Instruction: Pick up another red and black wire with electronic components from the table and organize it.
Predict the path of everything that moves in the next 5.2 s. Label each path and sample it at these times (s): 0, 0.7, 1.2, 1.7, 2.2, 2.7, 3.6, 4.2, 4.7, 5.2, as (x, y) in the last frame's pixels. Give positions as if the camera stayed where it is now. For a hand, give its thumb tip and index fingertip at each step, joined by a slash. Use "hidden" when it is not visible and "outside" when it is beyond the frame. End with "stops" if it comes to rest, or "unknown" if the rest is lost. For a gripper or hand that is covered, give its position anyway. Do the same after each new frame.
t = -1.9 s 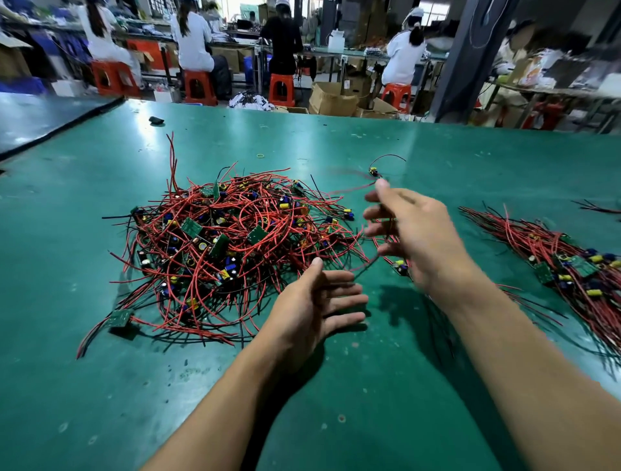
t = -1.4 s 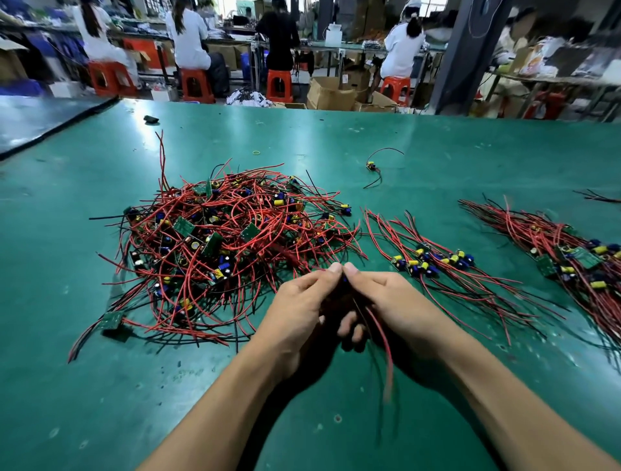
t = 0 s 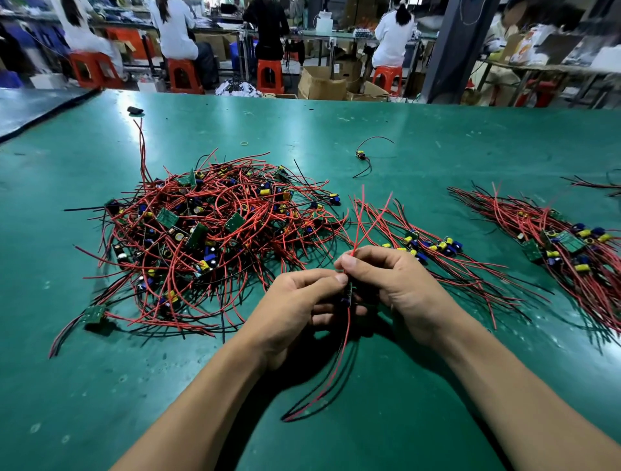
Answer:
small circuit board with red and black wires: (349, 291) (341, 296) (343, 299) (338, 300) (330, 293) (337, 298) (338, 302) (332, 262) (348, 242) (349, 296)
left hand: (346, 279)/(358, 288) (347, 282)/(356, 289) (349, 288)/(355, 293) (347, 289)/(354, 295) (336, 279)/(344, 283) (341, 288)/(350, 293) (345, 292)/(354, 299) (328, 244)/(330, 249) (340, 260)/(335, 252) (348, 278)/(347, 283)
right hand: (342, 262)/(337, 268) (348, 251)/(337, 255) (370, 231)/(365, 234) (394, 218)/(383, 217) (358, 244)/(342, 247) (347, 252)/(352, 245) (380, 234)/(389, 233) (325, 285)/(320, 271) (358, 240)/(346, 249) (340, 274)/(353, 283)

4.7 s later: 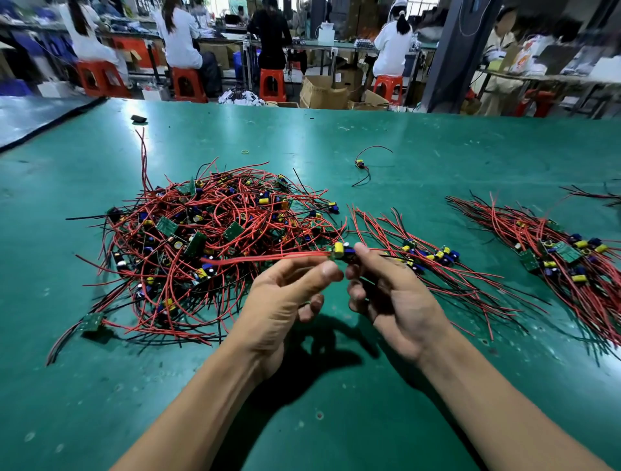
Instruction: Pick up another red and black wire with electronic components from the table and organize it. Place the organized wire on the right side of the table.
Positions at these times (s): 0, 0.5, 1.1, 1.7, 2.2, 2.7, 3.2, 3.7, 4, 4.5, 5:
small circuit board with red and black wires: (344, 253) (347, 307) (346, 314) (345, 313) (345, 315) (341, 315) (343, 320) (337, 296) (340, 288) (372, 267) hidden
left hand: (336, 271)/(331, 262) (345, 288)/(344, 294) (347, 297)/(345, 298) (347, 295)/(355, 304) (348, 295)/(353, 302) (346, 295)/(351, 300) (348, 301)/(352, 306) (317, 262)/(339, 279) (290, 247)/(336, 272) (290, 244)/(335, 259) (293, 250)/(320, 262)
right hand: (355, 251)/(343, 259) (337, 284)/(350, 294) (336, 277)/(338, 284) (335, 276)/(339, 284) (350, 256)/(353, 267) (372, 240)/(380, 256) (392, 230)/(403, 253) (396, 226)/(374, 246) (383, 231)/(362, 253) (360, 265)/(364, 254) (347, 281)/(352, 270)

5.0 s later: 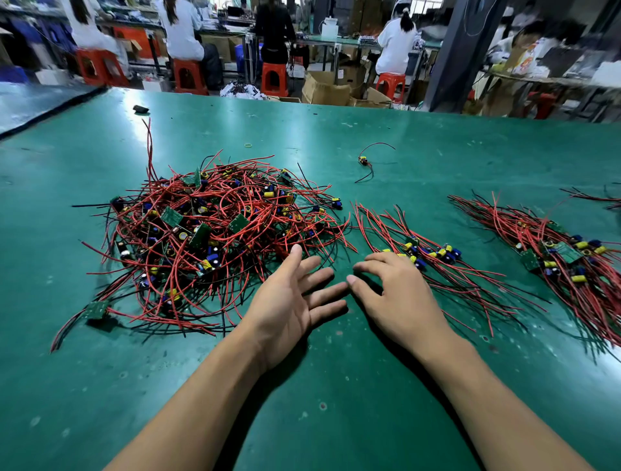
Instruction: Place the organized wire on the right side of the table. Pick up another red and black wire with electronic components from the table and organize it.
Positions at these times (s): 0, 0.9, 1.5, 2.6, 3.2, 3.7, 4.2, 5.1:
small circuit board with red and black wires: hidden (336, 227) (337, 285) (366, 273) (363, 261) (359, 259) (351, 266) (377, 270)
small circuit board with red and black wires: hidden hidden (338, 263) hidden hidden hidden (347, 252) (316, 273)
left hand: (299, 244)/(323, 256) (300, 250)/(330, 272) (328, 266)/(342, 266) (323, 261)/(327, 264) (349, 281)/(354, 292) (329, 260)/(336, 267) (339, 269)/(348, 276) (331, 278)/(337, 258)
right hand: (350, 276)/(355, 266) (347, 217)/(345, 228) (326, 309)/(342, 324) (363, 257)/(331, 259) (370, 248)/(360, 260) (361, 268)/(366, 270) (362, 278)/(358, 287) (375, 266)/(340, 270)

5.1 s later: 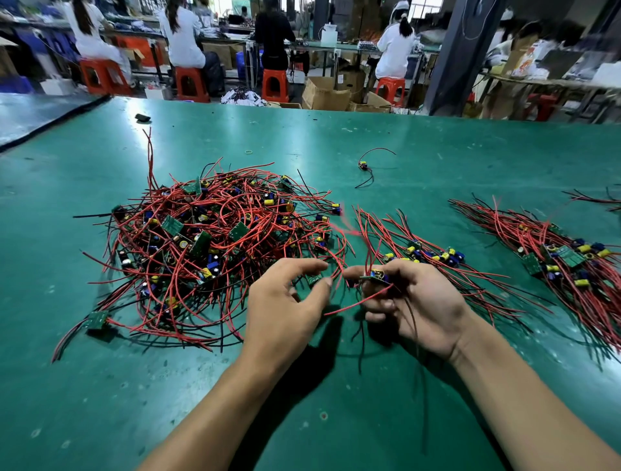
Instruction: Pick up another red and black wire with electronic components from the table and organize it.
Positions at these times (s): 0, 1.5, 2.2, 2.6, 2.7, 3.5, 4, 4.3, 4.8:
small circuit board with red and black wires: (376, 277) (373, 282) (379, 263) (378, 264) (377, 263) (356, 266) (343, 270) (353, 287) (353, 299)
small circuit board with red and black wires: (315, 281) (357, 280) (344, 270) stops
left hand: (331, 285)/(336, 264) (364, 305)/(366, 315) (313, 316)/(314, 307) (309, 315)/(307, 312) (310, 313)/(310, 309) (344, 275)/(352, 275) (345, 281)/(355, 274) (354, 292)/(371, 293) (359, 308)/(365, 288)
right hand: (374, 272)/(339, 276) (376, 267)/(364, 263) (377, 253)/(366, 254) (375, 254)/(361, 256) (375, 253)/(361, 255) (358, 255)/(350, 263) (342, 271)/(345, 267) (349, 270)/(343, 270) (344, 279)/(342, 272)

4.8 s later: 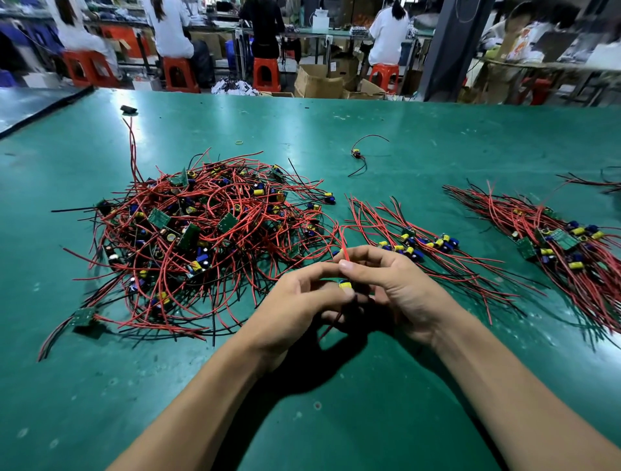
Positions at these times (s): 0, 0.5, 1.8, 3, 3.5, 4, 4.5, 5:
small circuit board with red and black wires: (345, 287) (341, 288) (336, 302) (330, 302) (332, 304) (332, 301) (335, 303) (328, 303)
left hand: (352, 296)/(358, 276) (342, 276)/(346, 286) (338, 285)/(345, 293) (336, 282)/(344, 290) (338, 286)/(344, 297) (341, 285)/(346, 292) (341, 286)/(346, 294) (335, 284)/(342, 294)
right hand: (336, 267)/(334, 260) (334, 261)/(337, 262) (340, 250)/(337, 263) (343, 259)/(331, 255) (340, 252)/(337, 260) (369, 225)/(366, 239) (386, 213)/(381, 225) (333, 264)/(327, 269)

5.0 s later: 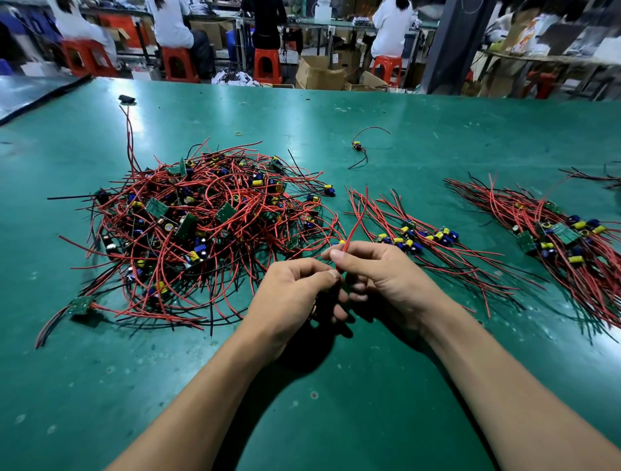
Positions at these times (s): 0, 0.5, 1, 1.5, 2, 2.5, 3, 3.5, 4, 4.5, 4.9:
small circuit board with red and black wires: (327, 294) (330, 296) (334, 301) (321, 259) (336, 224) (340, 259) (346, 281) (338, 289) (336, 295) (340, 306) (339, 308)
left hand: (334, 275)/(341, 285) (338, 277)/(344, 287) (343, 284)/(347, 292) (314, 237)/(318, 244) (314, 232)/(315, 237) (332, 242)/(340, 260) (341, 268)/(345, 272) (341, 272)/(351, 283) (341, 281)/(347, 293) (350, 286)/(355, 298) (351, 287)/(355, 300)
right hand: (332, 255)/(326, 260) (364, 220)/(357, 234) (382, 218)/(380, 232) (338, 252)/(325, 251) (348, 228)/(337, 240) (347, 253)/(357, 266) (337, 247)/(322, 254) (335, 257)/(320, 268) (339, 248)/(325, 255) (359, 227)/(343, 228) (365, 222)/(350, 225)

